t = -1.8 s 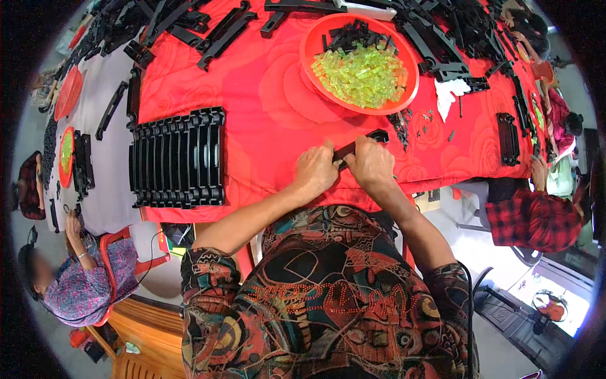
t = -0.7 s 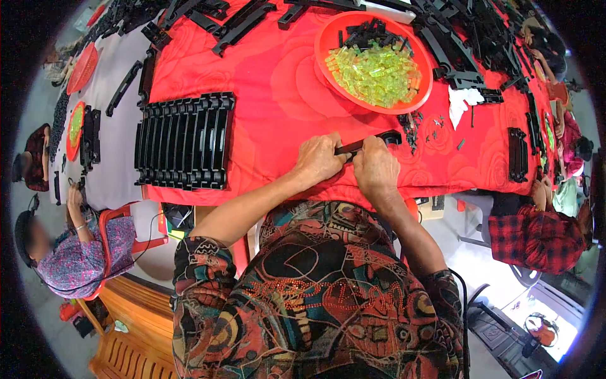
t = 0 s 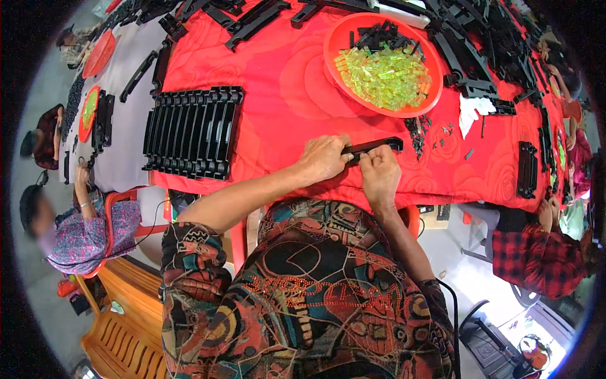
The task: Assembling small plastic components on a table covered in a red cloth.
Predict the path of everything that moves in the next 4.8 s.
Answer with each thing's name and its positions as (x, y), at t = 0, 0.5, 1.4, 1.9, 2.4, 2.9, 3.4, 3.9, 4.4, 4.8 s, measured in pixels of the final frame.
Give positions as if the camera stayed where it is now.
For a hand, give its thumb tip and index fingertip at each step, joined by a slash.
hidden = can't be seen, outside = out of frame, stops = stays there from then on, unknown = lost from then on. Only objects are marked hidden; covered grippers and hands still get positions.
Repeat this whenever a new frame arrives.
long black plastic bar: (356, 151) (354, 148) (356, 148) (355, 145) (360, 157) (362, 153) (358, 152) (355, 160) (337, 147) (325, 162)
left hand: (349, 156)/(342, 149) (346, 155)/(337, 150) (347, 153)/(340, 148) (345, 152)/(338, 149) (351, 162)/(344, 153) (345, 150)/(343, 137) (337, 164)/(343, 150) (326, 150)/(339, 138) (361, 181)/(364, 157) (325, 199)/(325, 191)
right hand: (363, 155)/(370, 158) (359, 153)/(367, 154) (364, 149)/(371, 153) (358, 149)/(366, 152) (367, 158)/(374, 163) (370, 154)/(377, 160) (371, 151)/(379, 159) (391, 155)/(398, 163) (397, 149)/(391, 158) (407, 148)/(396, 152)

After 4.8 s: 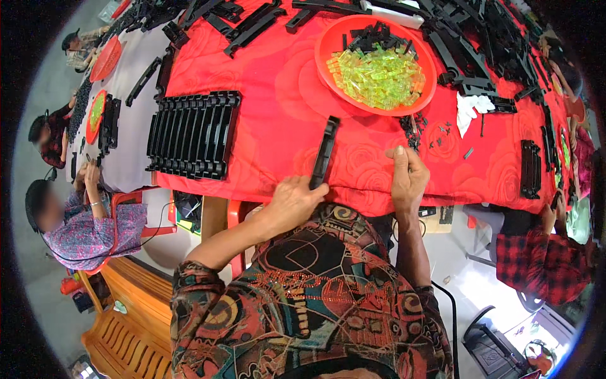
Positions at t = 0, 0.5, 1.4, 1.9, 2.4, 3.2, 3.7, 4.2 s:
long black plastic bar: (321, 163) (348, 155) stops
thin metal hand tool: (400, 153) (401, 164) (377, 155) stops
left hand: (320, 200)/(320, 191) (319, 165)/(322, 161) (344, 169)/(353, 159) stops
right hand: (400, 147)/(390, 152) (426, 144)/(416, 130) (404, 130)/(379, 134) (397, 130)/(373, 139) (394, 128)/(374, 139) (401, 136)/(379, 147) (391, 134)/(373, 147) (403, 133)/(381, 141)

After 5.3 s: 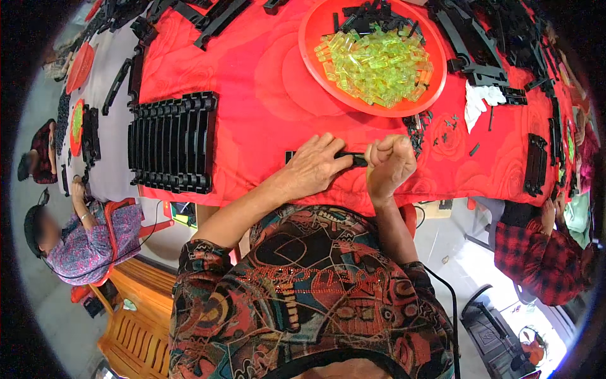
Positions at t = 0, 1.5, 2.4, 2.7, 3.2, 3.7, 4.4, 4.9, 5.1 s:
long black plastic bar: (339, 158) (338, 161) (331, 153) (329, 155) (327, 156) (329, 155) (329, 154) (284, 139) (244, 135)
thin metal hand tool: (377, 159) (408, 170) (410, 168) (391, 158) (362, 150) (362, 147) (358, 148) (386, 159) (368, 163)
left hand: (338, 170)/(348, 162) (309, 159)/(341, 143) (327, 164)/(322, 144) (318, 173)/(323, 158) (318, 168)/(324, 158) (323, 163)/(330, 151) (326, 164)/(332, 149) (290, 152)/(280, 149) (257, 145)/(248, 145)
right hand: (407, 139)/(383, 150) (446, 141)/(423, 149) (456, 146)/(434, 153) (438, 134)/(416, 142) (397, 119)/(378, 132) (388, 113)/(367, 127) (376, 115)/(358, 130) (420, 131)/(403, 141) (393, 127)/(378, 139)

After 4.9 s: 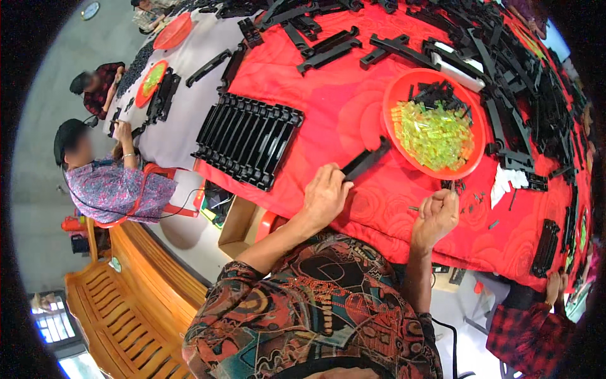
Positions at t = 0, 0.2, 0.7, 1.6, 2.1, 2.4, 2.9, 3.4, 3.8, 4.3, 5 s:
long black plastic bar: (351, 171) (324, 154) (203, 135) (197, 129) (197, 126) stops
long black plastic bar: (231, 70) (231, 70) (231, 70) (231, 70) (231, 70) (231, 70) (232, 67) (233, 63) (228, 69) (320, 135) (359, 177)
thin metal hand tool: (423, 210) (408, 212) (403, 211) (404, 211) (404, 211) (403, 212) (401, 218) (398, 218) (398, 219) (396, 217) (400, 223)
left hand: (348, 185)/(342, 179) (324, 169)/(318, 166) (216, 133)/(204, 121) (205, 126)/(198, 120) (205, 126)/(198, 120) (208, 108)/(193, 104) (233, 73)/(228, 71) (235, 70)/(229, 68) (231, 65)/(227, 70) (294, 131)/(302, 123) (335, 178)/(339, 156)
right hand: (454, 193)/(439, 198) (434, 187)/(420, 194) (427, 184)/(416, 193) (428, 183)/(417, 191) (428, 183)/(418, 191) (428, 184)/(417, 191) (424, 192)/(412, 199) (420, 191)/(408, 198) (420, 191)/(406, 198) (414, 187)/(402, 194) (423, 197)/(411, 203)

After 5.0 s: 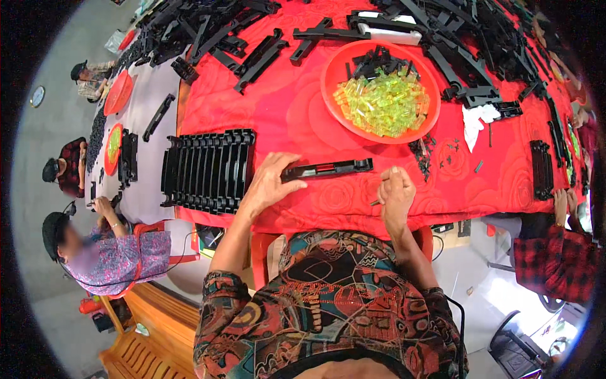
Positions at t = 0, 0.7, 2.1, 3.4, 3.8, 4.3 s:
long black plastic bar: (325, 171) (336, 169) (336, 169) (336, 169) (338, 170) (351, 165)
white rectangular pack: (389, 29) (389, 29) outside (312, 50) stops
thin metal hand tool: (382, 200) (391, 193) (390, 195) (391, 193) (400, 193) hidden
left hand: (303, 180)/(299, 158) (346, 61)/(343, 58) outside (293, 107)/(289, 97) (310, 182)/(308, 162) (324, 178)/(320, 161)
right hand: (395, 167)/(386, 177) (404, 159)/(396, 167) (403, 165)/(395, 174) (405, 159)/(395, 168) (413, 158)/(405, 166) (422, 123)/(424, 125)

